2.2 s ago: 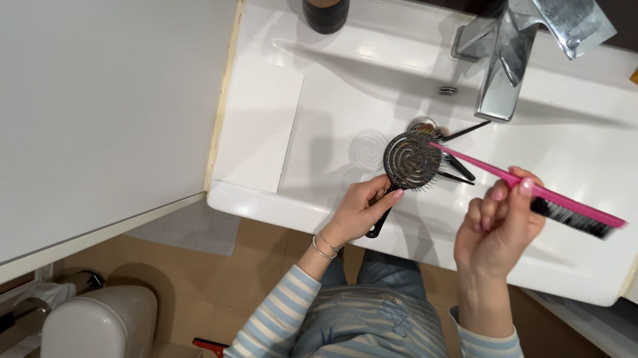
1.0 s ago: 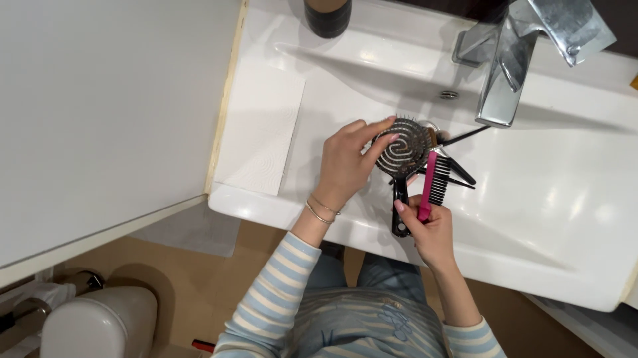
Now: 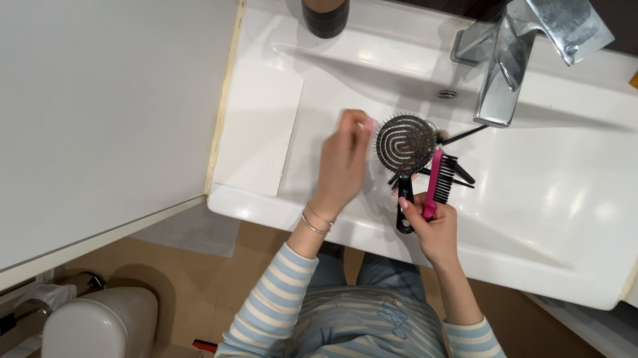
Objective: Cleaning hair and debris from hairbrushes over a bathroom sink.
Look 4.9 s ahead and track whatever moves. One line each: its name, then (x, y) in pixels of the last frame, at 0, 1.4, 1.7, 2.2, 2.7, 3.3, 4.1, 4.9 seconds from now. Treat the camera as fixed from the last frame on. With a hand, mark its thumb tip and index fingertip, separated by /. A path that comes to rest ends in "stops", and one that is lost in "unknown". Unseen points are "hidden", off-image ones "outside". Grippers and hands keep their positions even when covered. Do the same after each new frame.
black round spiral hairbrush: (405, 153) (416, 152) (417, 154) (413, 156) (416, 155) (416, 155) (423, 158) (423, 142)
pink teasing brush with pointed tail: (436, 192) (445, 192) (449, 192) (449, 193) (452, 191) (445, 194) (456, 195) (454, 181)
left hand: (367, 124)/(369, 124) (330, 103)/(334, 104) (392, 138)/(384, 157) (356, 102)/(363, 132) (372, 124)/(379, 128) (396, 144)/(392, 138) (311, 104)/(317, 105) (400, 171)/(393, 190)
right hand: (401, 201)/(407, 211) (412, 201)/(420, 209) (413, 205)/(420, 213) (410, 207)/(420, 216) (413, 206)/(421, 213) (413, 206)/(423, 217) (418, 208)/(423, 218) (418, 192)/(415, 202)

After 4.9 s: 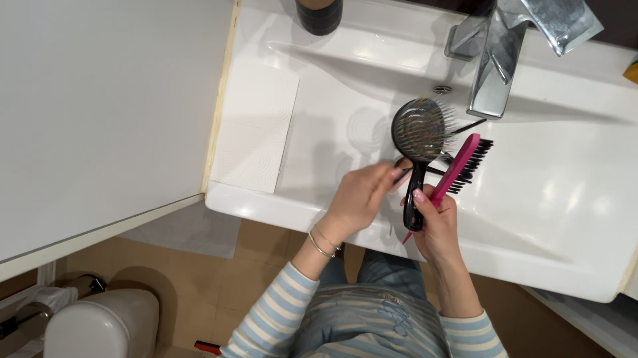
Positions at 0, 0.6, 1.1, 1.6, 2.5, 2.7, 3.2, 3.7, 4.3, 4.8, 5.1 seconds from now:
black round spiral hairbrush: (420, 140) (423, 138) (421, 138) (417, 141) (406, 149) (414, 154) (435, 173) (429, 172) (402, 148) (410, 135) (406, 131)
pink teasing brush with pointed tail: (451, 179) (447, 179) (445, 179) (438, 180) (539, 211) (563, 216) (537, 214) (532, 196) (547, 255) (430, 185) (434, 179)
left hand: (397, 170)/(390, 188) (350, 142)/(357, 157) (384, 161)/(383, 188) (314, 131)/(318, 156) (395, 179)/(401, 192) (400, 184)/(404, 198) (417, 203)/(417, 214) (414, 201)/(408, 212) (395, 176)/(402, 187) (405, 161)/(413, 168) (384, 142)/(374, 142)
right hand: (416, 190)/(412, 201) (415, 190)/(413, 202) (412, 190)/(411, 203) (405, 193)/(406, 204) (567, 202)/(504, 191) (584, 219)/(552, 198) (498, 183)/(493, 184) (516, 181)/(497, 175) (527, 245)/(503, 213) (401, 191)/(406, 196) (405, 178)/(404, 183)

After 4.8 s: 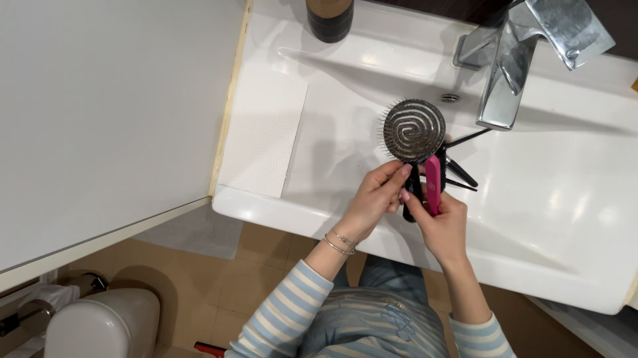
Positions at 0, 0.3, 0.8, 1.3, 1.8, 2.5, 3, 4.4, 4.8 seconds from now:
black round spiral hairbrush: (414, 140) (409, 137) (400, 141) (403, 141) (413, 139) (411, 137) (417, 140) (422, 140) (413, 141)
pink teasing brush with pointed tail: (434, 191) (438, 185) (432, 187) (434, 185) (449, 182) (454, 181) (462, 184) (462, 189) (440, 192)
left hand: (409, 166)/(417, 174) (388, 148)/(377, 148) (391, 137)/(391, 133) (387, 117)/(396, 120) (348, 119)/(357, 125) (408, 162)/(403, 194) (375, 137)/(382, 162) (373, 140)/(380, 166) (419, 177)/(412, 190)
right hand: (404, 196)/(409, 201) (408, 183)/(408, 188) (400, 184)/(399, 188) (402, 185)/(402, 188) (409, 182)/(407, 193) (412, 185)/(411, 189) (421, 187)/(415, 187) (424, 190)/(416, 189) (412, 192)/(410, 195)

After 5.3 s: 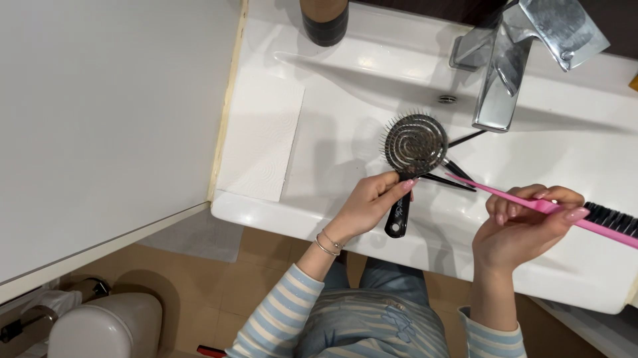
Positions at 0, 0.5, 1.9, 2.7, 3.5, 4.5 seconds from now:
black round spiral hairbrush: (413, 154) (433, 168) (431, 167) (425, 155) (411, 137) (420, 145)
pink teasing brush with pointed tail: (563, 213) (535, 210) (535, 229) (478, 214) (503, 213) (448, 199)
left hand: (408, 186)/(405, 203) (421, 201)/(415, 214) (421, 199)/(412, 211) (420, 188)/(406, 206) (412, 168)/(406, 188) (402, 158)/(400, 148)
right hand: (588, 216)/(546, 197) (500, 181)/(502, 185) (506, 201)/(507, 206) (468, 196)/(465, 196) (477, 192)/(472, 197) (405, 197)/(408, 197)

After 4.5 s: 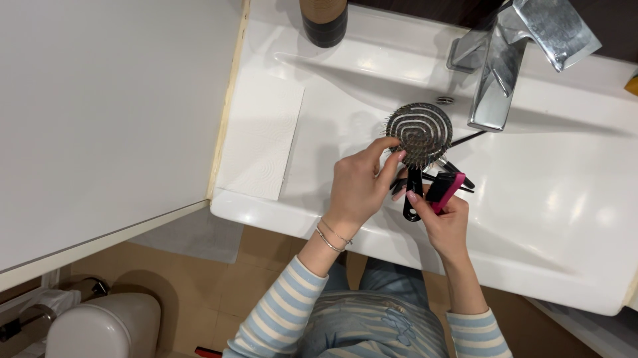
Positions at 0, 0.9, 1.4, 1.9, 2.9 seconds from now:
left hand: (400, 154)/(399, 144) (394, 158)/(396, 157) (391, 157)/(400, 150) (389, 147)/(393, 150) (406, 158)/(411, 150)
right hand: (404, 193)/(407, 193) (417, 198)/(421, 193) (414, 196)/(424, 207) (421, 189)/(426, 192) (419, 191)/(422, 189)

